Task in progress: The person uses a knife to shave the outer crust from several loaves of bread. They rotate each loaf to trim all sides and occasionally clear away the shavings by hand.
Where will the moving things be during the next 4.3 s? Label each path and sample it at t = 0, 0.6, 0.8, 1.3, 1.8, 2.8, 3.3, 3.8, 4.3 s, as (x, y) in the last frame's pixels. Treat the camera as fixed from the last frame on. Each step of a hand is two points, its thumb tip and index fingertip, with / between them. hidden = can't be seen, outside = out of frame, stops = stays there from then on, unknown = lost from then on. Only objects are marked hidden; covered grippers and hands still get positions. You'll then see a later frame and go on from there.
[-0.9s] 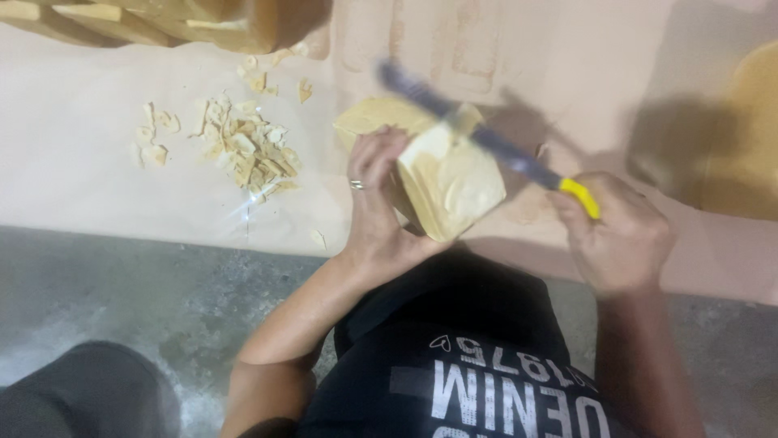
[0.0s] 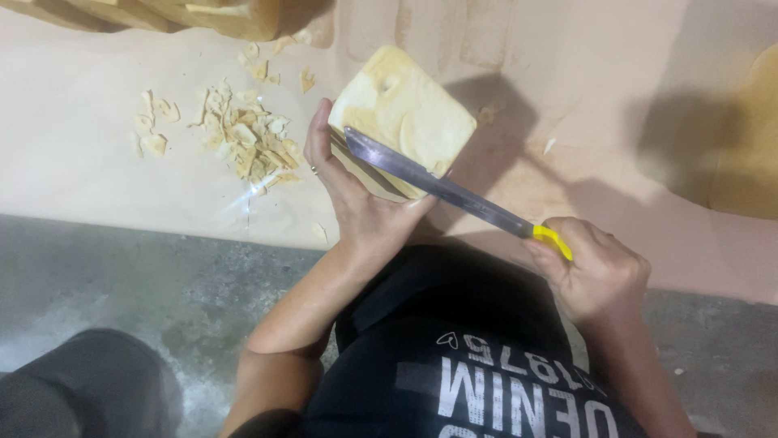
long knife with yellow and green handle: (472, 202) (497, 205) (481, 194) (487, 161) (468, 153) (411, 130) (411, 130) (463, 171) (433, 170)
pale rectangular bread loaf: (399, 124) (400, 120) (395, 122) (372, 123) (410, 140) (475, 143) outside outside outside
left hand: (450, 179)/(321, 116) (445, 178)/(320, 110) (448, 177)/(318, 110) (410, 182)/(290, 98) (269, 81)/(344, 43) (429, 152)/(448, 119) (377, 178)/(371, 130) (462, 259)/(473, 243) (470, 265)/(464, 263)
right hand: (532, 244)/(548, 236) (542, 235)/(559, 228) (531, 233)/(550, 224) (517, 203)/(531, 188) (558, 181)/(467, 161) (504, 227)/(524, 160) outside (499, 214)/(511, 187) (467, 211)/(479, 190)

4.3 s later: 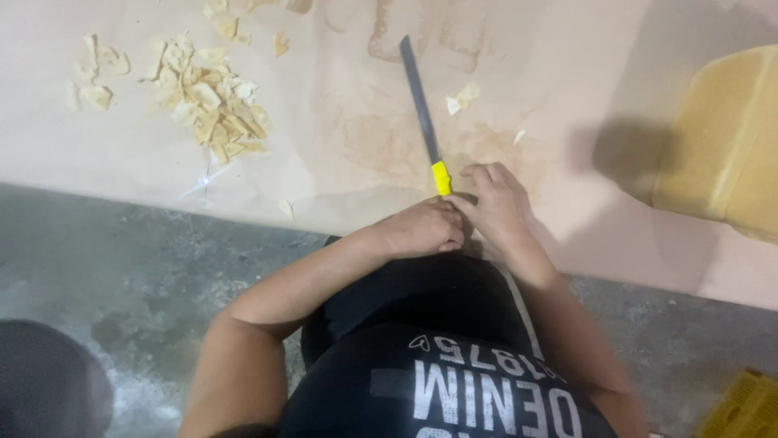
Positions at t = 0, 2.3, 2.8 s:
long knife with yellow and green handle: (432, 140) (610, 140) (596, 134)
golden rectangular bread loaf: hidden outside (422, 103)
left hand: (450, 249)/(445, 247) outside (335, 136)/(298, 81)
right hand: (453, 194)/(466, 173) (557, 217)/(573, 207) (586, 202)/(603, 190)

